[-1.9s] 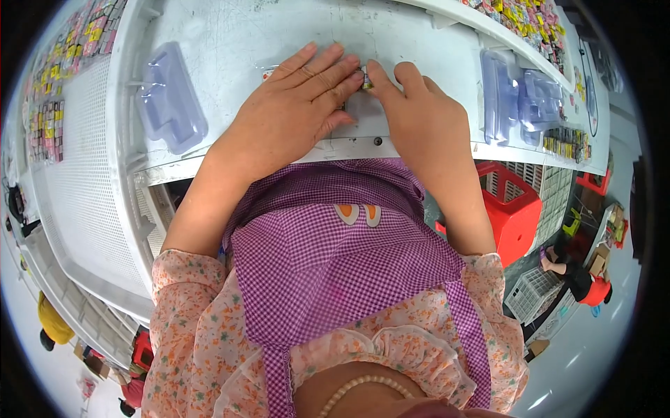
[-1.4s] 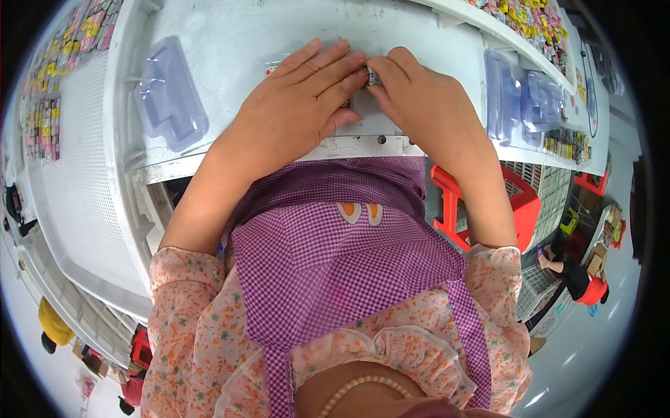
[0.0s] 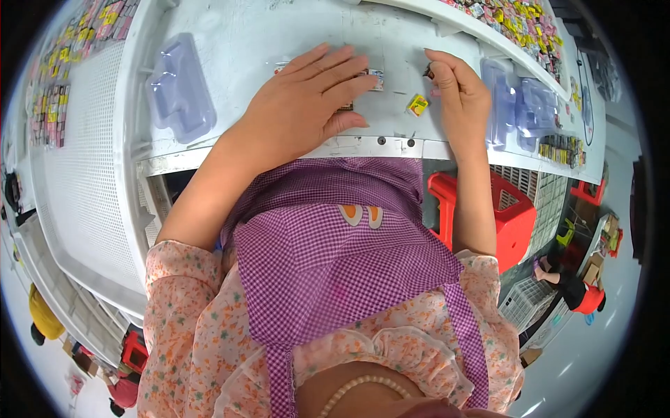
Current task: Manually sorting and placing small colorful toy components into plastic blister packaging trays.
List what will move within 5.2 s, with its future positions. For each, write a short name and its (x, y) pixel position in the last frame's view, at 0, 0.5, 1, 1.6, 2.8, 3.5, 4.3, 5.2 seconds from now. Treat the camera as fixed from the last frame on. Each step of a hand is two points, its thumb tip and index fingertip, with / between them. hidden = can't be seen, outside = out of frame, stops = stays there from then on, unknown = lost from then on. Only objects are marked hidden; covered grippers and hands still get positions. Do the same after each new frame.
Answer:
filled clear blister tray: (337, 84) (344, 82) (326, 91) (333, 85) (335, 86) (329, 87) (329, 87) (345, 86)
small brown toy box: (430, 72) (419, 46) stops
left hand: (356, 120)/(373, 79) (356, 104)/(369, 58) (317, 112)/(332, 68) (310, 104)/(329, 79) (317, 112)/(334, 76) (278, 82)/(277, 32) (310, 138)/(317, 86) (293, 81)/(299, 62)
right hand: (431, 64)/(425, 54) (443, 68)/(445, 40) (336, 126)/(334, 73) (341, 110)/(340, 92) (346, 126)/(335, 98) (355, 125)/(341, 92) (357, 124)/(362, 67) (366, 125)/(368, 56)

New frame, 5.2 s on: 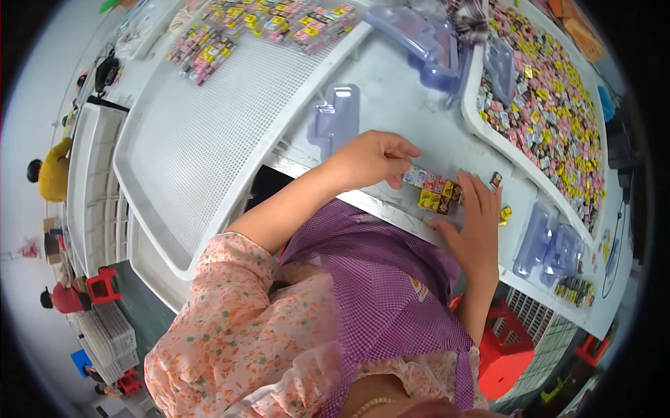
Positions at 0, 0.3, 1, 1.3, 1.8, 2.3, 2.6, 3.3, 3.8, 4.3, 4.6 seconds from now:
filled clear blister tray: (434, 189) (406, 174) (214, 102) (219, 98) (248, 101) stops
stack of filled blister trays: (575, 291) (575, 291) (575, 291) (575, 291) (575, 291) (575, 291) (575, 291) (571, 293) (572, 288) (578, 284) (578, 274)
left hand: (406, 168)/(414, 156) (356, 161)/(365, 144) (187, 113)/(191, 102) (191, 107)/(193, 97) (217, 76)/(211, 61) (587, 293)/(601, 253) (595, 292)/(596, 254) (582, 305)/(574, 281) (585, 293)/(573, 273) (590, 282)/(576, 274) (593, 274)/(578, 270)
right hand: (436, 224)/(460, 174) (428, 232)/(472, 176) (468, 262)/(505, 245) (519, 292)/(529, 283) (526, 309)/(530, 299) (564, 324)/(564, 311) (556, 319)/(556, 306) (553, 326)/(561, 306) (561, 300)/(554, 301) (572, 295)/(566, 296) (576, 321)/(569, 298)

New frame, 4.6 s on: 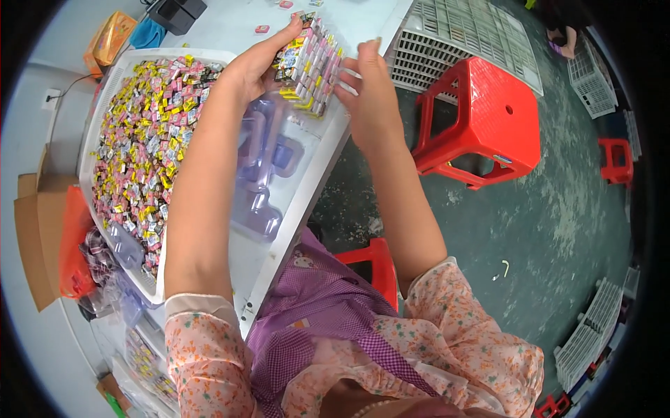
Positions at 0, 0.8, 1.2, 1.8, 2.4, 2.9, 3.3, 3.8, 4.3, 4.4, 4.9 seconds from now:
stack of filled blister trays: (298, 61) (299, 50) (276, 46) (135, 288) (171, 365) (190, 377) (193, 376) (205, 377) (246, 385) (250, 385) (259, 386)
small stack of filled blister trays: (325, 75) (328, 66) (319, 59) (172, 277) (186, 350) (193, 361) (195, 360) (206, 361) (243, 366) (248, 366) (253, 366)
left hand: (298, 21)/(310, 43) (287, 9)/(311, 27) outside/(290, 9) (88, 268)/(114, 243) (136, 367)/(146, 345) (158, 383)/(163, 359) (165, 383)/(170, 362) (178, 389)/(183, 364) (224, 397)/(224, 371) (230, 397)/(229, 370) (239, 399)/(237, 370)
right hand: (369, 41)/(355, 49) (339, 51)/(343, 48) (322, 57)/(351, 39) (182, 287)/(162, 223) (187, 365)/(160, 325) (190, 384)/(162, 333) (191, 381)/(164, 338) (206, 376)/(176, 342) (240, 379)/(213, 356) (241, 378)/(216, 356) (247, 376)/(217, 360)

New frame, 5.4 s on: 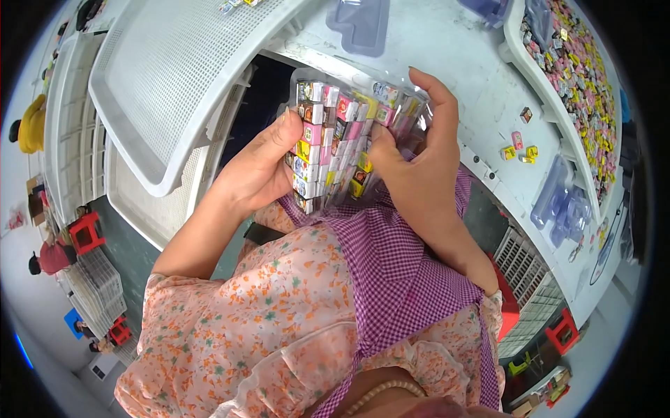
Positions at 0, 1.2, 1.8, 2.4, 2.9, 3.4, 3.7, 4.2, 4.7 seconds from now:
stack of filled blister trays: (317, 144) (301, 135) (164, 5) (195, 4) outside outside outside outside outside
small stack of filled blister trays: (377, 131) (397, 120) (423, 115) (430, 91) (429, 95) (423, 95) (419, 94) (418, 98) (410, 101)
left hand: (286, 107)/(337, 110) (252, 101)/(322, 103) outside outside outside outside outside outside outside
right hand: (375, 133)/(406, 78) (418, 105)/(448, 66) (444, 104)/(472, 69) (442, 75)/(469, 39) (440, 81)/(467, 43) (438, 73)/(466, 44) (435, 74)/(461, 42) (430, 81)/(458, 45) (423, 86)/(448, 49)

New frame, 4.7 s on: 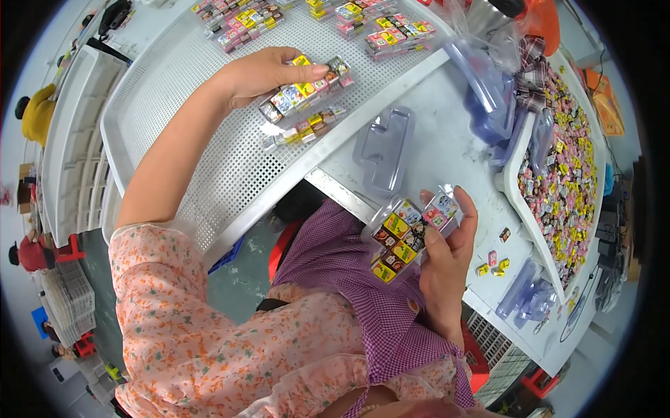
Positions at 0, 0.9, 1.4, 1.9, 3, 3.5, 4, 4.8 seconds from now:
filled clear blister tray: (306, 129) (306, 129) (306, 129) (306, 129) (306, 129) (296, 131) (259, 141) (268, 123)
stack of filled blister trays: (306, 90) (341, 83) stops
small stack of filled blister trays: (411, 234) (421, 199) (345, 148) (268, 96) (308, 49) (298, 51) stops
left hand: (323, 70)/(300, 66) (360, 72)/(338, 39) (321, 143)/(336, 101) (247, 89)/(269, 77) (294, 38)/(287, 25) (274, 140)/(285, 113) (239, 150)/(252, 120) (239, 158)/(256, 112)
right hand: (425, 229)/(453, 188) (444, 187)/(467, 145) (370, 135)/(409, 88) (323, 118)/(373, 64) (444, 187)/(454, 154) (445, 200)/(456, 168) (390, 195)/(389, 161) (277, 146)/(278, 132)

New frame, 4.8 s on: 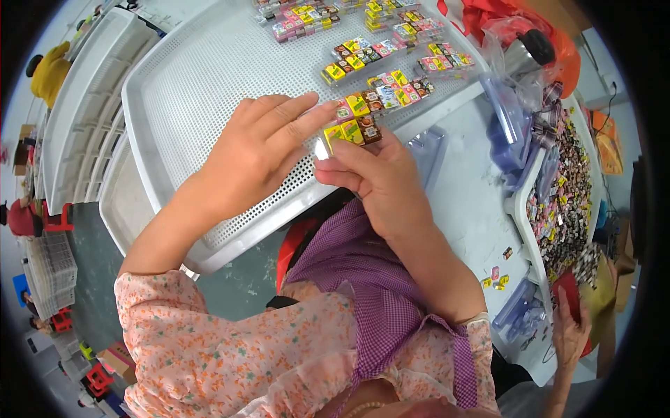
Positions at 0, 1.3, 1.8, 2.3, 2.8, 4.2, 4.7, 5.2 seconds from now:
filled clear blister tray: (351, 118) (290, 74) (292, 4) (306, 10) (317, 8) hidden hidden hidden
stack of empty bluish blister shells: (427, 154) (427, 154) (427, 154) (427, 154) (427, 154) (427, 154) (427, 154) (437, 179)
left hand: (292, 147)/(328, 104) (245, 72)/(265, 58) (255, 12)/(261, 16) (265, 16)/(267, 20) (295, 28)/outside (382, 299)/(414, 269) (415, 201)/(430, 182) (407, 199)/(434, 172)
right hand: (338, 142)/(335, 129) (401, 92)/(383, 84) (480, 171)/(461, 151) (484, 196)/(466, 180) (476, 203)/(458, 190) (502, 301)/(510, 293) (471, 273)/(488, 258) (458, 269)/(474, 258)

